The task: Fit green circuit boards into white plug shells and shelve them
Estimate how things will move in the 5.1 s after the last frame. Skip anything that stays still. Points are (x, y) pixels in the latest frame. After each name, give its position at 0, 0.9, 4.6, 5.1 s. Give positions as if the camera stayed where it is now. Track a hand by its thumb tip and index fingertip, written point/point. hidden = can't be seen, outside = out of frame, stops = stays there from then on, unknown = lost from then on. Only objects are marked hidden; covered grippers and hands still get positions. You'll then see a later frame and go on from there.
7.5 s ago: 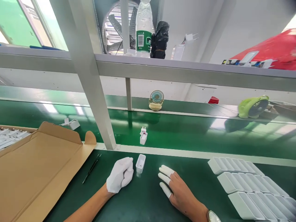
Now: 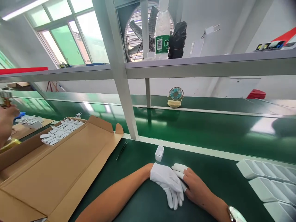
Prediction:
left hand: (180, 192)/(182, 202) (182, 190)/(180, 192) unknown
right hand: (183, 181)/(171, 172) (182, 182)/(176, 177) (180, 182)/(180, 181) (181, 183)/(175, 176)

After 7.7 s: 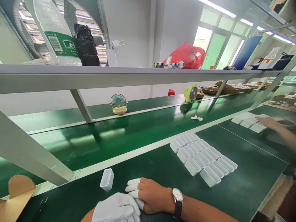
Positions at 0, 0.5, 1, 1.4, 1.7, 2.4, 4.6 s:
green circuit board with white plug head: (197, 118) (197, 118) (197, 118) (197, 118) (197, 118) (197, 118) (142, 215)
left hand: (137, 209)/(142, 217) (135, 213)/(142, 218) (135, 213)/outside (130, 204)/(137, 206) (123, 210)/(129, 209) (133, 215)/(139, 210) outside
right hand: (139, 205)/(131, 202) (140, 203)/(132, 203) (140, 207)/(137, 207) (138, 206)/(127, 197) (136, 199)/(125, 196) (139, 203)/(129, 198) (150, 193)/(148, 175)

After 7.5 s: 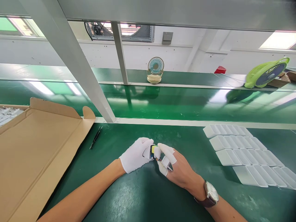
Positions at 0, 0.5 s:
left hand: (152, 156)/(154, 146) (153, 156)/(157, 153)

